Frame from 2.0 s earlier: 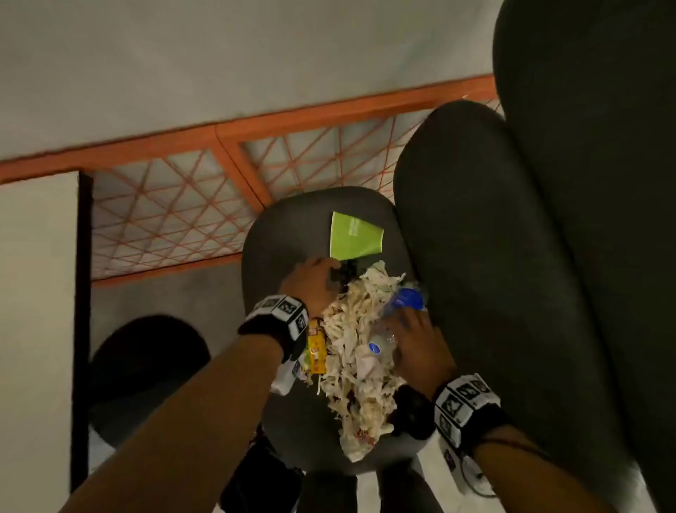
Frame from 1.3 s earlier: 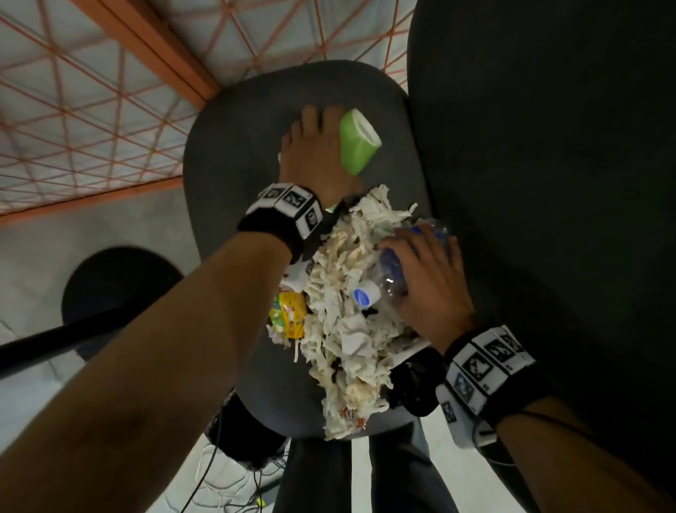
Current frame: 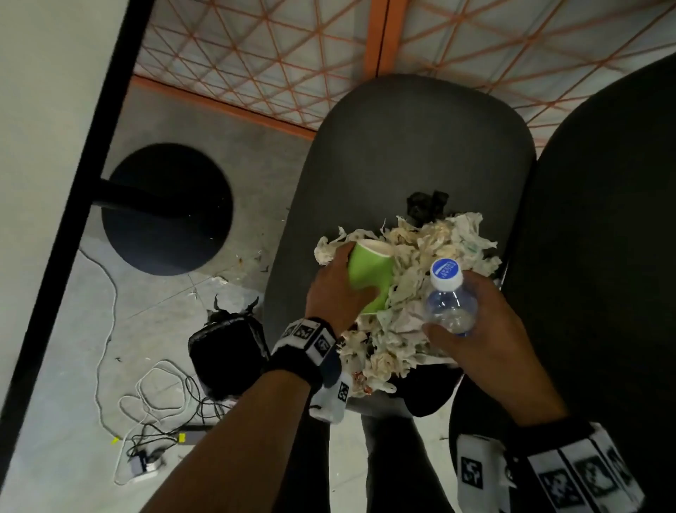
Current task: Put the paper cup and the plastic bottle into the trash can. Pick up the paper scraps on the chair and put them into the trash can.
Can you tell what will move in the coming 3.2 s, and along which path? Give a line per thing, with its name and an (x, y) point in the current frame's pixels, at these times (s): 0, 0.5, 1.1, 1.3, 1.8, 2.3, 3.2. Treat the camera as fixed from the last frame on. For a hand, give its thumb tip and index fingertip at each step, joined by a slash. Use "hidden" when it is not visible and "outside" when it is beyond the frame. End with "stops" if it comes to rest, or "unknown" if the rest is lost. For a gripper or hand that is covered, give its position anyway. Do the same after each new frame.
green paper cup: (371, 273) (203, 402) (203, 366) (220, 348) (241, 344) stops
clear plastic bottle with blue cap: (450, 301) (273, 362) (226, 362) (235, 361) hidden hidden hidden
bunch of crumpled paper scraps: (380, 354) (380, 354) (380, 354) (380, 354) (380, 354) (405, 333) (400, 343)
left hand: (379, 292)/(354, 245) (224, 424)/(172, 380) (221, 376)/(193, 362) (232, 373)/(219, 362) (281, 382)/(280, 358) (426, 397)/(385, 334) (344, 344)/(346, 330)
right hand: (424, 332)/(448, 280) (257, 393)/(265, 328) (228, 384)/(226, 351) (236, 378)/(232, 347) (300, 410)/(291, 392) (399, 342)/(450, 308) (463, 334)/(476, 306)

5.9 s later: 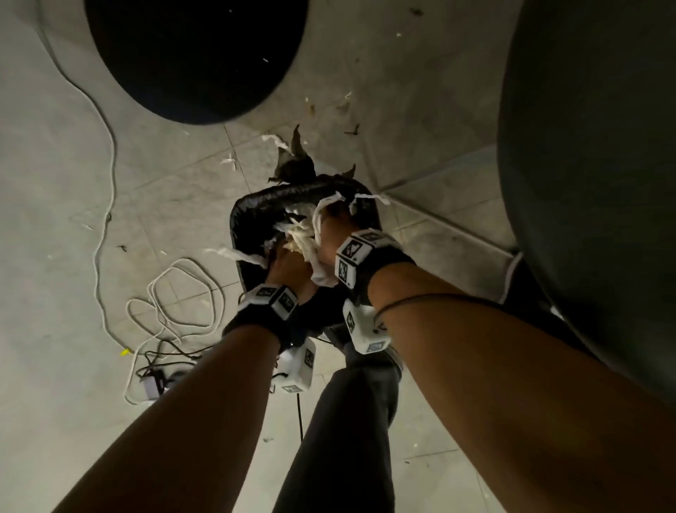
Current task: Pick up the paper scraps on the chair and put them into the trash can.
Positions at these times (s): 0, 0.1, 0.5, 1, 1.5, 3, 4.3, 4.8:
bunch of crumpled paper scraps: hidden (306, 236) (331, 237) (331, 237) (331, 237) (331, 237) hidden hidden
bunch of crumpled paper scraps: outside outside outside outside outside hidden (254, 325) (318, 217)

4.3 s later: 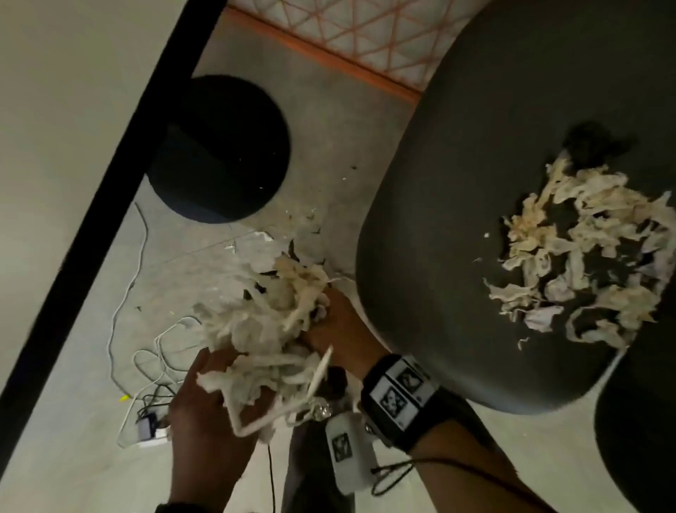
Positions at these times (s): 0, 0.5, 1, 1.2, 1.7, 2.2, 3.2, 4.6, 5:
bunch of crumpled paper scraps: (266, 338) (291, 290) (294, 292) (290, 293) (293, 293) (298, 293) (309, 294) stops
small bunch of paper scraps: (581, 249) (581, 249) (581, 249) (581, 249) (581, 249) (581, 249) (505, 288) (504, 282) (268, 324)
right hand: (296, 314)/(295, 283) (290, 292)/(296, 280) (293, 302)/(309, 281) (288, 307)/(304, 283) (304, 305)/(313, 280) (457, 342)/(431, 311) (585, 277)/(601, 251) (537, 285)/(548, 272) (269, 333)/(268, 313)

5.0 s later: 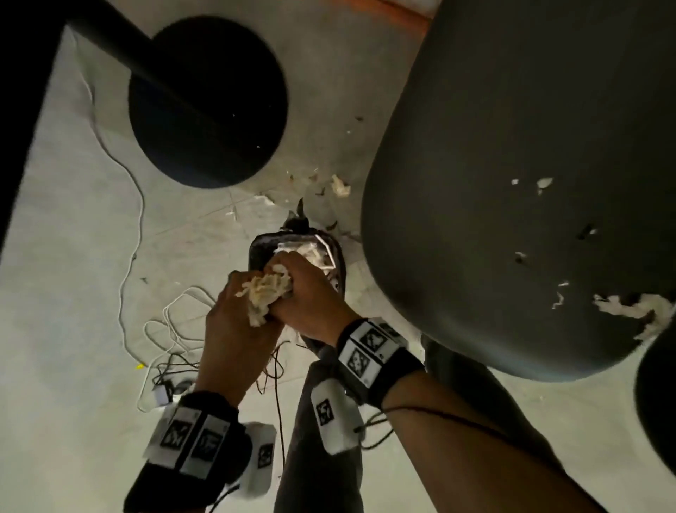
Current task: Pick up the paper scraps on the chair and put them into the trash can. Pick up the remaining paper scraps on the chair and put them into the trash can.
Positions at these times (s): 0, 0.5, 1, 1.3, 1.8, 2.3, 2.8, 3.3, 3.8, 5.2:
small bunch of paper scraps: (265, 291) (303, 259) (301, 269) stops
torn white paper strip: (636, 310) (636, 310) (636, 310) (636, 310) (586, 304) (561, 326) (535, 348) (564, 301) (538, 286) hidden
tiny white paper bits: (559, 297) (559, 297) (559, 297) (559, 297) (559, 297) (559, 297) (562, 275) (566, 253) (570, 232) (552, 245)
left hand: (276, 310)/(274, 288) (313, 288)/(301, 258) (293, 298)/(292, 261) (416, 240)/(429, 206) (561, 212)/(567, 182) (586, 246)/(594, 242) (534, 249)/(540, 245) (542, 255)/(533, 253) (553, 247)/(534, 237) (358, 297)/(358, 299)
right hand: (265, 300)/(263, 278) (301, 271)/(310, 251) (318, 285)/(312, 252) (435, 309)/(414, 278) (604, 304)/(631, 273) (577, 292)/(591, 277) (578, 280)/(563, 283) (607, 271)/(613, 255) (597, 229)/(584, 230) (402, 265)/(397, 265)

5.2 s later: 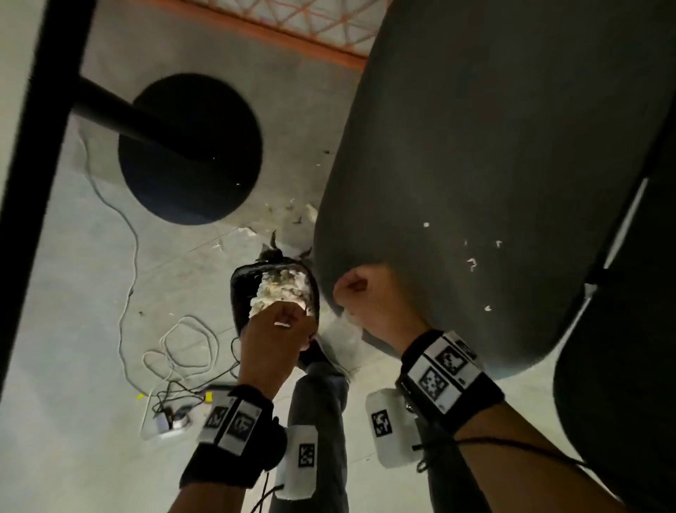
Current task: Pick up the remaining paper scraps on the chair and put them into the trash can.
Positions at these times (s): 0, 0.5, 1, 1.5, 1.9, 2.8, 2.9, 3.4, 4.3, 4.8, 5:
tiny white paper bits: (472, 263) (472, 263) (472, 263) (472, 263) (472, 263) (470, 245) (470, 242) (475, 258) hidden hidden hidden
left hand: (308, 322)/(307, 323) (240, 320)/(246, 311) (344, 310)/(356, 301) (436, 227)/(429, 225) (443, 242)/(439, 242) (475, 240)/(469, 244) (474, 239)/(470, 243) (478, 260)/(473, 263) (240, 342)/(247, 324) (279, 332)/(289, 325) (381, 279)/(390, 275)
right hand: (338, 294)/(333, 294) (267, 303)/(260, 292) (414, 331)/(407, 313) (490, 307)/(495, 306) (511, 294)/(499, 301) (519, 263)/(512, 265) (520, 281)/(516, 282) (497, 282)/(500, 278) (273, 325)/(261, 303) (325, 339)/(315, 331) (431, 326)/(421, 316)

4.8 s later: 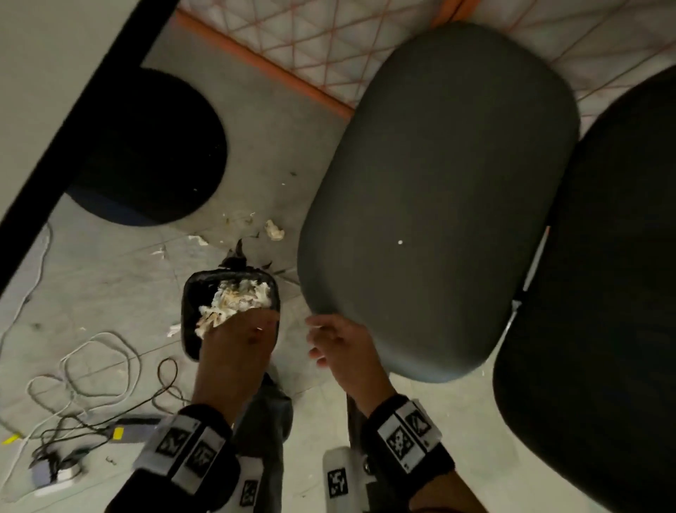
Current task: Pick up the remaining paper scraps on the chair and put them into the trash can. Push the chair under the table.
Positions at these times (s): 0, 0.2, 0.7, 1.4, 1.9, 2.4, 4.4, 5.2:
left hand: (269, 325)/(278, 320) (368, 280)/(376, 278) (403, 241)/(398, 246) (457, 269)/(445, 265) (468, 307)/(462, 302) (420, 335)/(415, 330) unknown
right hand: (313, 335)/(303, 327) (410, 323)/(403, 313) (474, 313)/(477, 300) (506, 302)/(517, 295) (510, 302)/(523, 295) (512, 298)/(509, 303) unknown

